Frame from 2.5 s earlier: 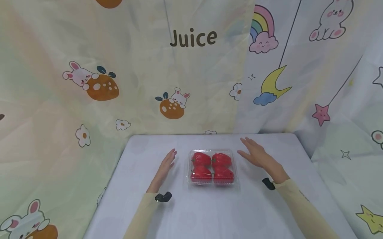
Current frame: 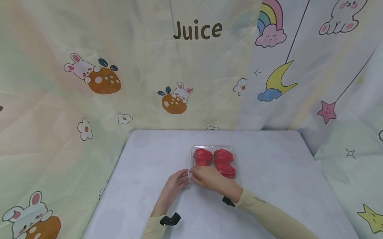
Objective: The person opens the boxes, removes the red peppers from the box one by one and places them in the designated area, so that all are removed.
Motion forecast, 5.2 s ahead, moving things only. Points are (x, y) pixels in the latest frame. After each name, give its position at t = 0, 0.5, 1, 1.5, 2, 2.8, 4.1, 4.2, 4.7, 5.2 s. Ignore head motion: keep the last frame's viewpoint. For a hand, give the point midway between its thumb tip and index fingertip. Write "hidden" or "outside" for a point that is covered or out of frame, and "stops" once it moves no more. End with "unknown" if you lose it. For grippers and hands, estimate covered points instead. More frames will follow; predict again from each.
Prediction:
left hand: (186, 172) (186, 172) (188, 174) (191, 176) stops

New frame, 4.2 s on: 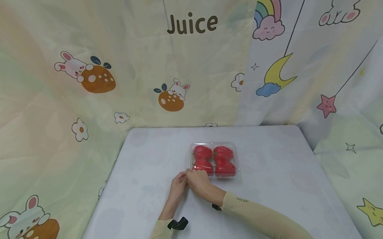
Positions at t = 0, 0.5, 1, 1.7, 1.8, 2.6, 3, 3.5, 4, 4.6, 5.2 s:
left hand: (191, 175) (191, 177) (191, 176) (191, 173) (191, 171) (190, 150) (193, 150) (194, 148) (195, 148) (195, 150) (197, 155)
right hand: (191, 179) (191, 179) (192, 180) (204, 176) (208, 174) (236, 155) (245, 148) (246, 143) (245, 135) (245, 126) (243, 121)

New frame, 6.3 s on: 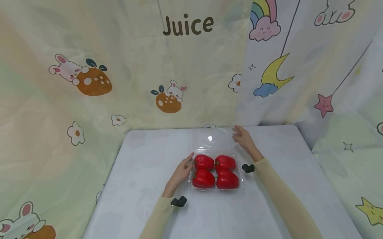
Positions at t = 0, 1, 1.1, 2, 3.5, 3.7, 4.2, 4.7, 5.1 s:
right hand: (236, 131) (236, 134) (236, 134) (235, 136) (234, 143) (234, 144) (233, 146) (230, 152) (226, 160)

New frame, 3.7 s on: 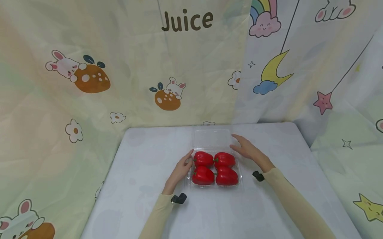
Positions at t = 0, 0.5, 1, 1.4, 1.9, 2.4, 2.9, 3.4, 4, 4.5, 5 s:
right hand: (234, 141) (232, 144) (229, 150) (225, 157) (225, 163) (224, 166) (224, 166) (224, 165) (225, 162) (226, 160) (228, 160)

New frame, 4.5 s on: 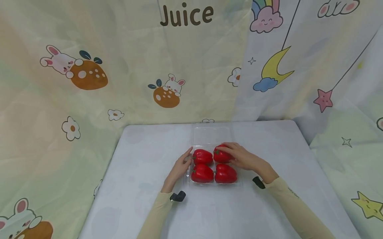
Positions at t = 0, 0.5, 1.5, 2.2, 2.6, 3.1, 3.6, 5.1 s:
red bell pepper: (223, 153) (224, 153) (226, 145) (232, 141) (236, 139) (239, 138) (242, 137) (244, 138)
right hand: (226, 159) (227, 158) (228, 148) (233, 143) (237, 141) (241, 138) (244, 137) (247, 137)

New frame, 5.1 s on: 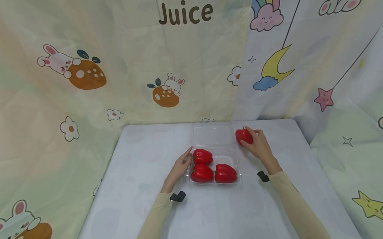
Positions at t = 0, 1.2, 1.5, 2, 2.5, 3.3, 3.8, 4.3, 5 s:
right hand: (247, 136) (246, 136) (246, 136) (246, 135) (246, 135) (246, 136) (246, 137) (247, 138) (243, 144)

